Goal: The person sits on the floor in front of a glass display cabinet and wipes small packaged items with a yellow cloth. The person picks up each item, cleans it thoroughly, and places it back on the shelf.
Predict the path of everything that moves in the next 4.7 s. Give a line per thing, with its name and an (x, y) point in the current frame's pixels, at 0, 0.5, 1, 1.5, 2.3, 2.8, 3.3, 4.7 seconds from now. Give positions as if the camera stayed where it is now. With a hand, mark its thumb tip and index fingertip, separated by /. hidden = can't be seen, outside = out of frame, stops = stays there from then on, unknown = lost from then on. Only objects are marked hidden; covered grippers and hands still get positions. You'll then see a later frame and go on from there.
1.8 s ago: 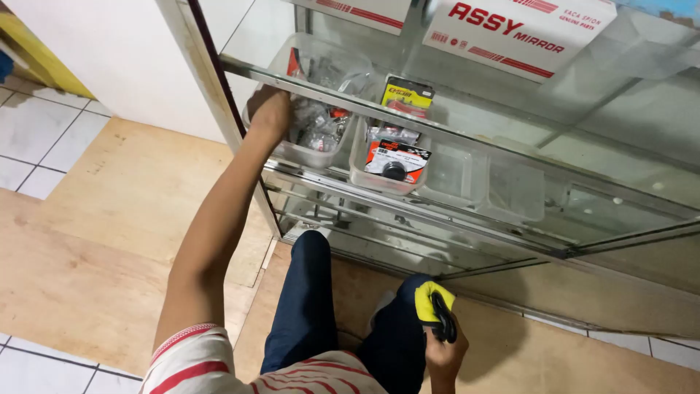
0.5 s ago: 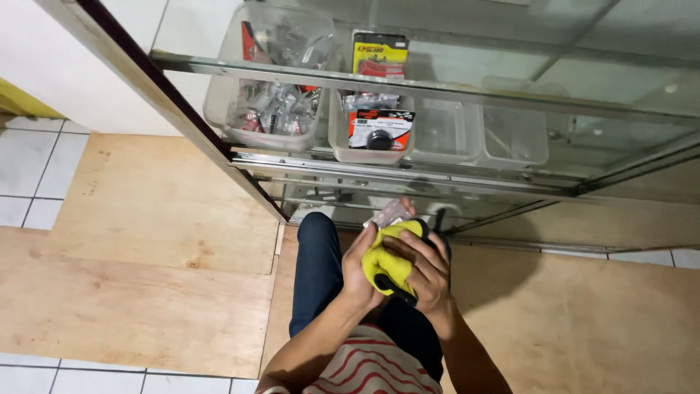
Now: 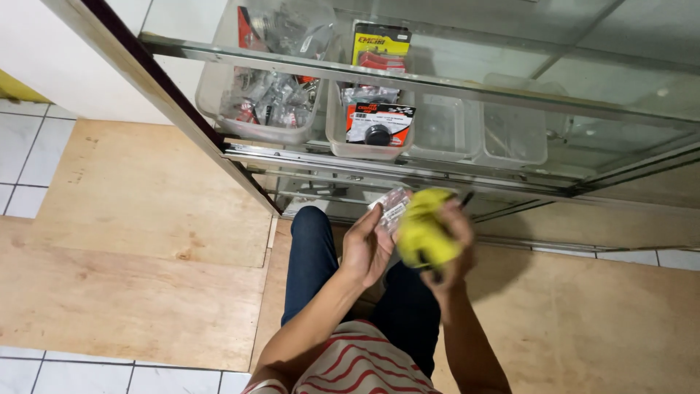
yellow cloth with black trim: (427, 229) (434, 213) (424, 220) (403, 234) (408, 236) (392, 245) (445, 228) (427, 227)
small clear plastic packet with white label: (392, 208) (393, 216) (387, 215) (380, 213) (383, 218) (387, 208) (389, 223) (386, 227)
left hand: (377, 205)/(401, 194) (376, 213)/(396, 200) (374, 214)/(397, 198) (372, 214)/(388, 210) (371, 216)/(392, 210) (377, 224)/(394, 211) (376, 220)/(397, 206) (370, 219)/(393, 210)
right hand: (420, 254)/(440, 216) (432, 217)/(440, 200) (418, 238)/(426, 210) (391, 249)/(399, 227) (398, 250)/(405, 231) (386, 261)/(389, 243) (455, 227)/(454, 215) (427, 228)/(442, 224)

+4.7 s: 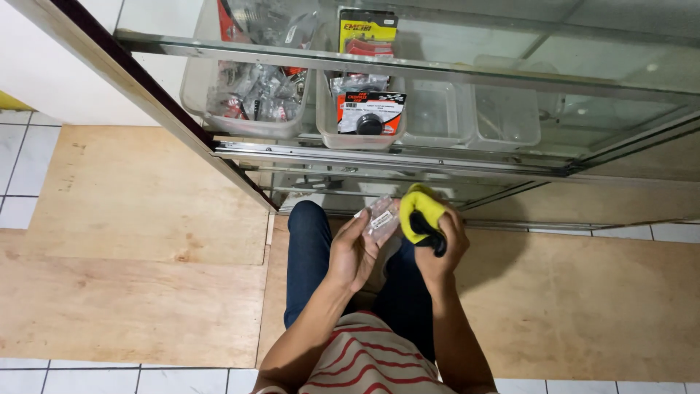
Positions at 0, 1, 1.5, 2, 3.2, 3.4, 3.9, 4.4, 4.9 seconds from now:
yellow cloth with black trim: (422, 217) (373, 241) (418, 212) (405, 204) (377, 237) (391, 224) (376, 250) (426, 210) (397, 228)
small clear plastic packet with white label: (381, 219) (378, 200) (375, 214) (373, 201) (371, 198) (364, 205) (376, 202) (380, 212) (373, 212)
right hand: (421, 218)/(436, 212) (371, 261)/(370, 239) (418, 210)/(423, 195) (407, 213)/(405, 195) (378, 254)/(376, 237) (382, 245)/(387, 221) (373, 266)/(376, 252) (416, 204)/(429, 201) (387, 240)/(393, 224)

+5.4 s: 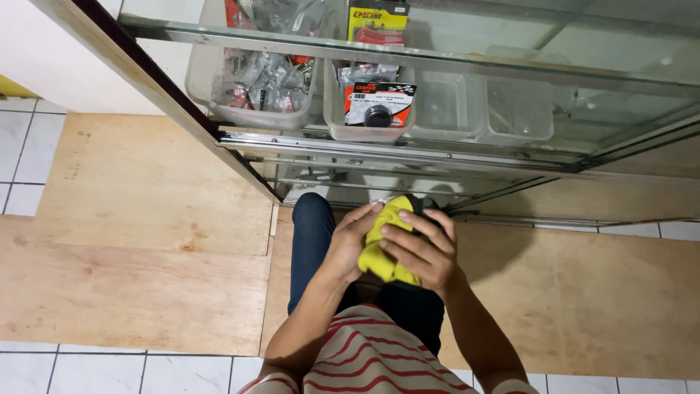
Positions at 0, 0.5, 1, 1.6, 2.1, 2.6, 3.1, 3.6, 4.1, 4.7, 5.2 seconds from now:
yellow cloth with black trim: (389, 241) (423, 212) (397, 227) (394, 238) (428, 199) (387, 228) (434, 211) (404, 206) (394, 235) (426, 246) (390, 254)
small clear plastic packet with white label: (378, 206) (386, 220) (385, 198) (383, 195) (381, 210) (382, 193) (389, 207) (378, 205) (379, 212) (381, 222) (377, 222)
left hand: (375, 206)/(392, 207) (373, 209)/(391, 211) (368, 203)/(395, 193) (365, 199)/(394, 185) (364, 205)/(388, 189) (364, 202)/(397, 187) (373, 203)/(396, 190) (374, 192)/(383, 199) (379, 208)/(390, 211) (370, 201)/(387, 213) (374, 205)/(386, 212)
right hand: (391, 255)/(385, 246) (411, 223)/(424, 207) (385, 242)/(390, 223) (424, 262)/(420, 244) (424, 203)/(431, 188) (378, 244)/(381, 233) (414, 222)/(418, 203) (396, 223)/(403, 211) (390, 257)/(390, 237) (436, 284)/(431, 248) (386, 279)/(392, 259)

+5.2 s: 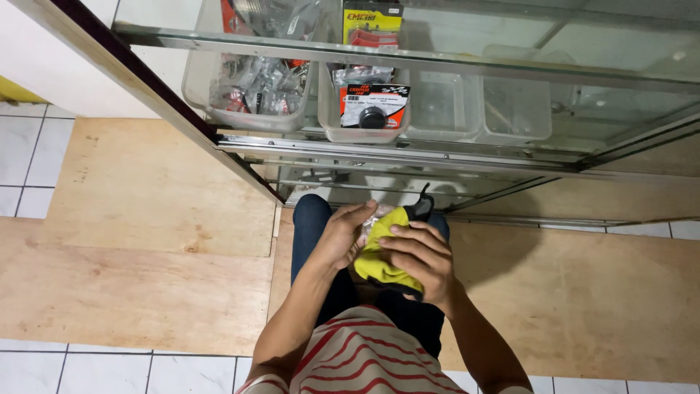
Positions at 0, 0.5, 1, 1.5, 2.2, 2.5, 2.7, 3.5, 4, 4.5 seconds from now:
yellow cloth with black trim: (387, 252) (389, 236) (415, 234) (388, 254) (384, 242) (430, 239) (397, 218) (385, 219) (436, 232) (378, 231)
small clear plastic packet with white label: (374, 220) (374, 219) (373, 219) (377, 216) (377, 210) (378, 207) (378, 206) (377, 204) (376, 203) (376, 189)
left hand: (371, 203)/(383, 210) (372, 209)/(385, 208) (364, 200)/(383, 207) (365, 195)/(386, 200) (368, 194)/(388, 199) (362, 188)/(388, 189) (375, 209)/(396, 205) (362, 193)/(380, 194) (358, 188)/(387, 185) (356, 188)/(384, 185)
right hand: (383, 277)/(389, 257) (387, 253)/(391, 234) (406, 256)/(415, 232) (394, 287)/(391, 252) (387, 272)/(384, 235) (430, 249)/(436, 228) (408, 257)/(411, 224) (386, 232)/(390, 209) (415, 246)/(424, 221) (376, 251)/(376, 222)

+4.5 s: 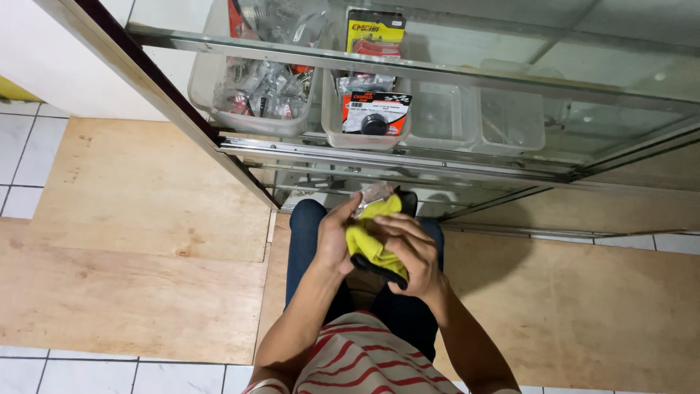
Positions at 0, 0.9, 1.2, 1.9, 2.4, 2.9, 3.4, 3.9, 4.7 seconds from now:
yellow cloth with black trim: (378, 238) (400, 209) (375, 237) (389, 221) (416, 236) (382, 239) (375, 230) (435, 213) (385, 209)
small clear plastic packet with white label: (375, 196) (364, 211) (373, 199) (374, 203) (374, 206) (375, 201) (375, 192) (381, 204) (383, 204)
left hand: (356, 195)/(383, 193) (357, 199)/(372, 194) (359, 194)/(383, 192) (367, 203)/(384, 201) (361, 190)/(386, 187) (358, 194)/(383, 186) (358, 195)/(385, 185) (364, 196)/(386, 181) (365, 196)/(380, 172)
right hand: (376, 258)/(377, 228) (397, 229)/(403, 193) (366, 263)/(370, 233) (382, 233)/(386, 214) (425, 263)/(416, 236) (386, 273)/(382, 242) (371, 254)/(373, 226) (429, 216)/(443, 201) (384, 227)/(386, 198)

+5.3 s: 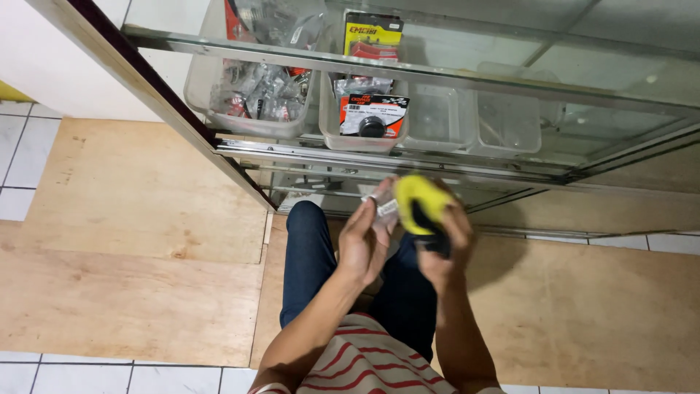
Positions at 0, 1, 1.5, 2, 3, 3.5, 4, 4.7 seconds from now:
yellow cloth with black trim: (423, 210) (387, 218) (407, 207) (427, 230) (379, 226) (408, 261) (422, 257) (415, 252)
small clear plastic packet with white label: (385, 205) (377, 184) (379, 198) (382, 203) (373, 189) hidden hidden hidden
left hand: (368, 201)/(389, 181) (364, 192)/(389, 176) (378, 201)/(391, 195) (364, 193)/(388, 178) (354, 194)/(379, 180) (448, 194)/(458, 185) (455, 92)/(457, 75) (449, 70)/(443, 66)
right hand: (425, 227)/(436, 205) (383, 244)/(387, 209) (411, 219)/(427, 196) (424, 248)/(427, 227) (384, 246)/(390, 224) (405, 274)/(408, 259) (420, 271)/(424, 257) (413, 268)/(429, 249)

